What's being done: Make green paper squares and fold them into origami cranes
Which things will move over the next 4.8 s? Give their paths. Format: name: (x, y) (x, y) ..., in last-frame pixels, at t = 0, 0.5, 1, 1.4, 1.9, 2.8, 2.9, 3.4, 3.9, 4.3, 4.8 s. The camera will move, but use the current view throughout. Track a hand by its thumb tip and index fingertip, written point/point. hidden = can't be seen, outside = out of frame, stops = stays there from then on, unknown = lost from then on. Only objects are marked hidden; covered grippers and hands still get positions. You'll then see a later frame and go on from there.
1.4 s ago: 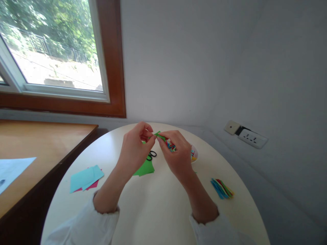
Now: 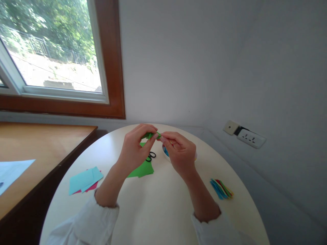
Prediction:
green origami crane: (155, 135) (155, 136) (155, 137) (155, 137) (155, 137) (155, 137) (155, 137) (155, 133) (156, 132) (161, 137) (162, 136)
left hand: (156, 135)/(158, 137) (160, 136)/(158, 137) (160, 137)/(157, 138) (160, 137)/(157, 139) (160, 136)/(156, 139) (158, 136)/(155, 138) (158, 136)/(155, 138) (156, 134)/(156, 134) (156, 131)/(153, 134) (158, 134)/(155, 133) (159, 136)/(157, 130)
right hand: (163, 138)/(159, 138) (161, 138)/(163, 139) (161, 139)/(164, 139) (162, 140)/(164, 140) (160, 139)/(163, 140) (159, 138)/(167, 137) (160, 137)/(168, 135) (162, 136)/(170, 133) (163, 134)/(167, 131) (157, 140)/(162, 134) (162, 134)/(163, 134)

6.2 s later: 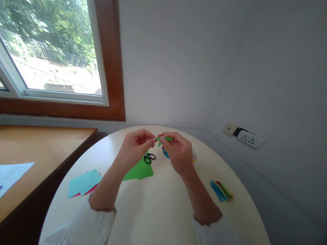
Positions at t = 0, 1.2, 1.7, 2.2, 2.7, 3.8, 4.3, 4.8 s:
green origami crane: (163, 140) (163, 141) (163, 140) (163, 140) (163, 140) (164, 139) (160, 137) (154, 136)
left hand: (160, 140)/(157, 142) (161, 144)/(150, 141) (162, 143)/(149, 140) (160, 142)/(149, 140) (163, 143)/(151, 140) (159, 140)/(152, 139) (153, 139)/(153, 140) (155, 139)/(156, 132)

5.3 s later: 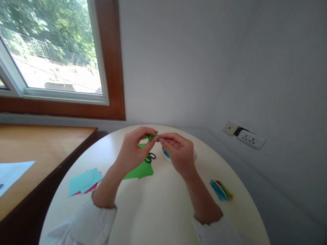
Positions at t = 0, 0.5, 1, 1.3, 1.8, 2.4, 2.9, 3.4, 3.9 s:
right hand: (160, 139)/(158, 137) (159, 137)/(160, 137) (160, 137)/(161, 138) (160, 136)/(162, 139) (160, 137)/(162, 140) (160, 138)/(163, 140) (160, 136)/(165, 131) stops

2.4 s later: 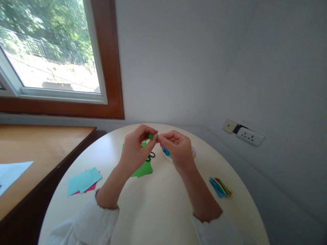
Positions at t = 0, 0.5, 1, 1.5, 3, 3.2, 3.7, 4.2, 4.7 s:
left hand: (158, 137)/(155, 136) (156, 135)/(154, 132) (155, 135)/(155, 131) (155, 134)/(156, 135) (156, 142)/(161, 146) (156, 141)/(161, 145) (156, 138)/(160, 141) stops
right hand: (158, 136)/(161, 138) (158, 135)/(163, 130) (160, 133)/(162, 131) (160, 133)/(162, 131) (163, 146)/(164, 139) (163, 144)/(167, 138) (162, 143)/(166, 139) (162, 140)/(166, 139) (162, 138)/(167, 138)

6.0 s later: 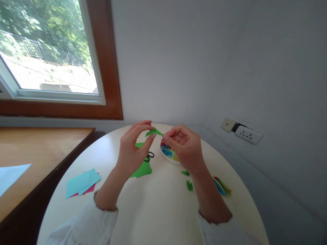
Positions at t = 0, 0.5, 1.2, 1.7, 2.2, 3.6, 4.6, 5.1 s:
green origami crane: (154, 132) (157, 131) (156, 132) (154, 134) (159, 131) (157, 134) (157, 136) (156, 150)
left hand: (154, 135)/(155, 130) (153, 134)/(155, 135) (155, 135)/(156, 131) (157, 135)/(155, 132) (159, 136)/(154, 127) (152, 135)/(156, 136) (153, 135)/(155, 138) (158, 148)/(155, 150)
right hand: (162, 135)/(168, 137) (161, 134)/(167, 133) (163, 135)/(165, 135) (161, 136)/(157, 134) (165, 133)/(162, 134) (162, 134)/(158, 136) (162, 136)/(160, 138) (158, 151)/(155, 152)

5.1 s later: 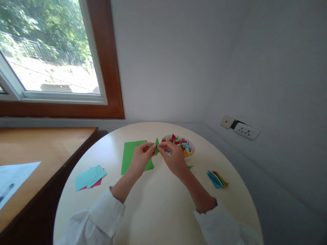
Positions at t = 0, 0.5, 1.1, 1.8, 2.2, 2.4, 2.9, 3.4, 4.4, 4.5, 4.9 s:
green origami crane: (157, 146) (157, 168) (158, 168) (157, 168) (157, 167) stops
left hand: (159, 144)/(156, 146) (159, 166)/(156, 168) (159, 167)/(155, 170) (157, 166)/(153, 163) (156, 165)/(154, 168) (155, 165)/(154, 169) (154, 165)/(153, 169) (156, 165)/(152, 166) (159, 172)/(155, 169) (158, 171)/(155, 169) (154, 171)/(156, 168)
right hand: (159, 147)/(157, 148) (158, 169)/(161, 167) (157, 174)/(161, 165) (158, 173)/(161, 164) (160, 172)/(161, 164) (160, 171)/(162, 164) (161, 170)/(162, 164) (161, 169)/(162, 163) (161, 169)/(160, 164) (162, 169)/(160, 164) (163, 166)/(160, 163)

